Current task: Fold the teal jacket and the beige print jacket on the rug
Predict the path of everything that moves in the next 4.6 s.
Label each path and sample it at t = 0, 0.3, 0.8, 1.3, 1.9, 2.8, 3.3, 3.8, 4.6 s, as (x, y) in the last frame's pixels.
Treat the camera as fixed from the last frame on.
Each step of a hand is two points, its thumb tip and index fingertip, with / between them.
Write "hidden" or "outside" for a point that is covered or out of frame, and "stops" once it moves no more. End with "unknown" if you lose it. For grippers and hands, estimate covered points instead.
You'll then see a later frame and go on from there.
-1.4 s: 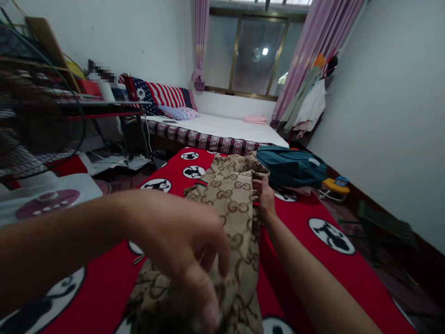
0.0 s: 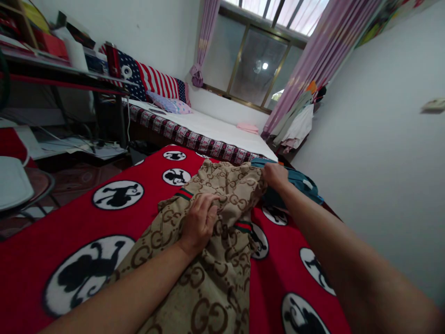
beige print jacket: (209, 237) (209, 236) (207, 236) (202, 250) (201, 259) (187, 274) (194, 272) (221, 206) (212, 242)
left hand: (216, 207)/(222, 202) (216, 206)/(215, 193) (205, 199)/(202, 199) (207, 199)/(204, 192) (226, 237)/(234, 225) (127, 253)/(166, 251) (127, 316)/(145, 300) unknown
right hand: (262, 171)/(263, 173) (259, 165)/(256, 168) (238, 182)/(236, 180) (240, 198)/(234, 189) (243, 256)/(237, 255) (249, 300)/(218, 280) (225, 280)/(219, 280) (258, 211)/(261, 206) (238, 217)/(236, 200)

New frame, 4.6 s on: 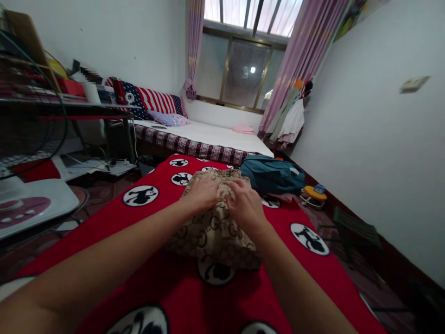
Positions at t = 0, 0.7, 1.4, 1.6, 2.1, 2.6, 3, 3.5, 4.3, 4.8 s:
left hand: (219, 194)/(219, 185) (221, 191)/(217, 181) (228, 198)/(228, 188) (228, 198)/(227, 187) (228, 198)/(227, 187) (219, 197)/(212, 185) (216, 202)/(211, 190) (215, 200)/(210, 190) (245, 205)/(248, 199) (245, 202)/(247, 195)
right hand: (230, 196)/(228, 185) (235, 201)/(244, 190) (245, 200)/(247, 192) (230, 211)/(240, 199) (238, 213)/(248, 204) (241, 215)/(248, 205) (234, 216)/(238, 203) (224, 222)/(223, 212) (228, 234)/(224, 236) (230, 258)/(223, 255)

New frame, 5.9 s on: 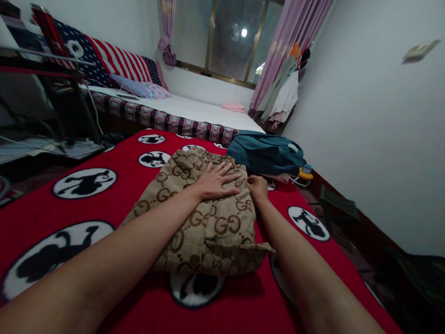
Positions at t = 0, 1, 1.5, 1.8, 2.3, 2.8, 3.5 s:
beige print jacket: (203, 212) (198, 206) (197, 204) (198, 198) (199, 187) (199, 203) (198, 203)
left hand: (239, 191)/(241, 175) (187, 172)/(168, 155) (191, 175)/(180, 171) unknown
right hand: (246, 183)/(244, 181) (223, 198)/(229, 185) (229, 198)/(228, 189) (272, 187)/(260, 183) (369, 182)/(354, 169) (234, 199)/(242, 180) unknown

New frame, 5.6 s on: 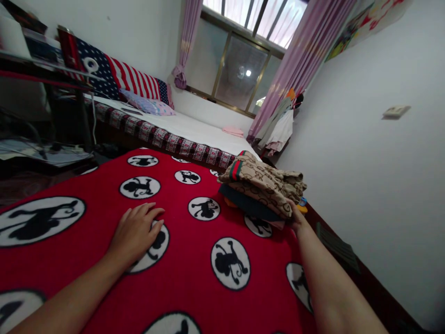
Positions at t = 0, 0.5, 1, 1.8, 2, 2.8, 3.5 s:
beige print jacket: (264, 181) (196, 208) (16, 282) outside outside outside outside
clothes stack with teal jacket: (250, 204) (212, 199) (133, 187) (135, 194) (139, 193) (151, 161) (135, 161)
left hand: (161, 219)/(162, 211) (164, 217)/(163, 205) outside (121, 306)/(131, 212) (126, 267)/(142, 214) (122, 194)/(157, 181) (89, 196)/(125, 173)

